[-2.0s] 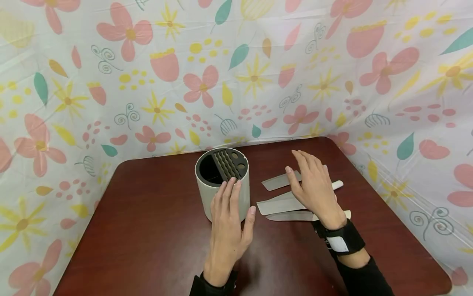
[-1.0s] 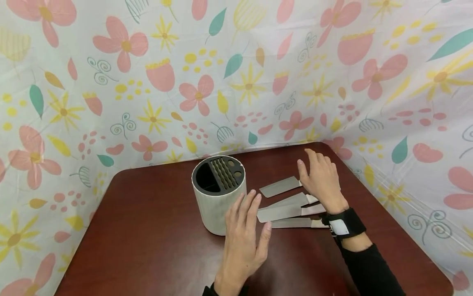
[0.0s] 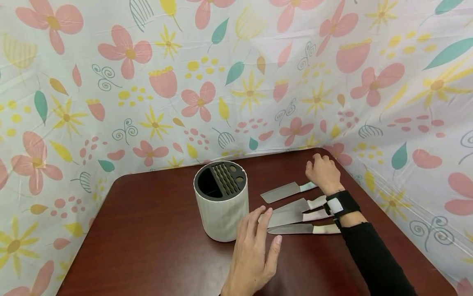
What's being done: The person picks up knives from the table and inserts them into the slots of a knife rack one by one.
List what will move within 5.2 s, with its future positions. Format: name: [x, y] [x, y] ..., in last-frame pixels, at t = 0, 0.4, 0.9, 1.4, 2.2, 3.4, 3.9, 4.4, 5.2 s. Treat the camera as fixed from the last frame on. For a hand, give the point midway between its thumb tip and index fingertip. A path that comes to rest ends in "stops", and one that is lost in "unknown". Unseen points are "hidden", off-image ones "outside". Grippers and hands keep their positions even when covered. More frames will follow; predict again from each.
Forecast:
cleaver with light blue handle: [294, 189] [294, 189] [294, 189] [294, 189] [298, 186] [302, 177] [305, 174] [307, 169] [299, 162]
left hand: [283, 222] [290, 230] [298, 237] [313, 250] [315, 268] [320, 272] [319, 258] [316, 251] [307, 240]
right hand: [319, 160] [326, 165] [331, 168] [331, 174] [335, 172] [328, 169] [324, 166] [323, 160] [317, 149]

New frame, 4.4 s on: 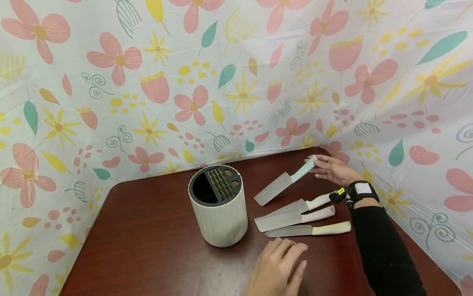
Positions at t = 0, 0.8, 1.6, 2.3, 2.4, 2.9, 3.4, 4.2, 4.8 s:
cleaver with light blue handle: [287, 180] [282, 172] [281, 164] [281, 158] [281, 158] [284, 157] [285, 162] [290, 170] [287, 181]
left hand: [313, 255] [304, 244] [292, 223] [287, 208] [287, 205] [292, 190] [296, 181] [295, 172] [297, 178]
right hand: [319, 160] [313, 149] [310, 139] [305, 131] [305, 130] [303, 128] [301, 130] [291, 151] [287, 171]

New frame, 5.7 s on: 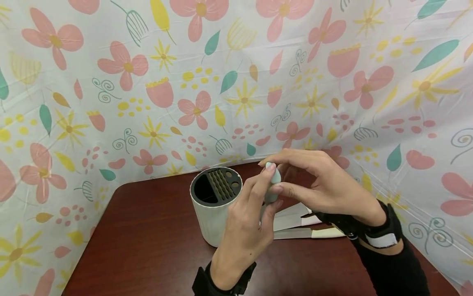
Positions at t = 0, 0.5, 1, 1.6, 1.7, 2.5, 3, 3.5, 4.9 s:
cleaver with light blue handle: [271, 189] [260, 195] [251, 191] [234, 185] [230, 183] [210, 169] [204, 166] [206, 166] [202, 166]
white cylindrical knife rack: [217, 208] [217, 208] [217, 208] [217, 208] [218, 206] [213, 208] [212, 207] [210, 210] [205, 206]
left hand: [285, 183] [275, 184] [264, 180] [246, 173] [242, 171] [216, 154] [209, 149] [211, 149] [206, 150]
right hand: [276, 181] [264, 142] [239, 147] [229, 173] [230, 174] [233, 168] stops

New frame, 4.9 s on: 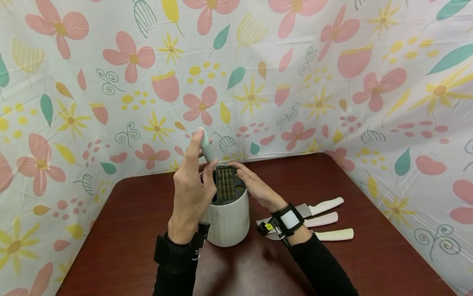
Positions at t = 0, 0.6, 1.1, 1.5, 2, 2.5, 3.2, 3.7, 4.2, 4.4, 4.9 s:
cleaver with light blue handle: [211, 164] [212, 163] [215, 161] [215, 162] [216, 165] [215, 167] [216, 169] [217, 172] stops
white cylindrical knife rack: [225, 206] [225, 206] [227, 205] [228, 204] [229, 203] [229, 203] [231, 202] stops

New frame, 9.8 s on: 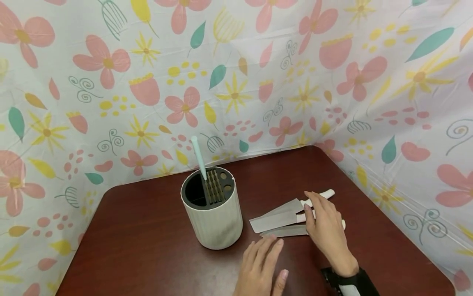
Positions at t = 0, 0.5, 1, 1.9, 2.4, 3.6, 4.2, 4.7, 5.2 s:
cleaver with pale pink handle: [291, 219] [291, 219] [291, 219] [288, 218] [288, 220] [272, 206] [265, 207] [261, 205] [263, 202]
left hand: [291, 255] [310, 270] [326, 284] [335, 293] [333, 292] [298, 254] [286, 244] [282, 237] [276, 223]
right hand: [313, 200] [320, 198] [324, 205] [324, 215] [326, 217] [315, 189] [302, 181] [296, 175] [294, 169]

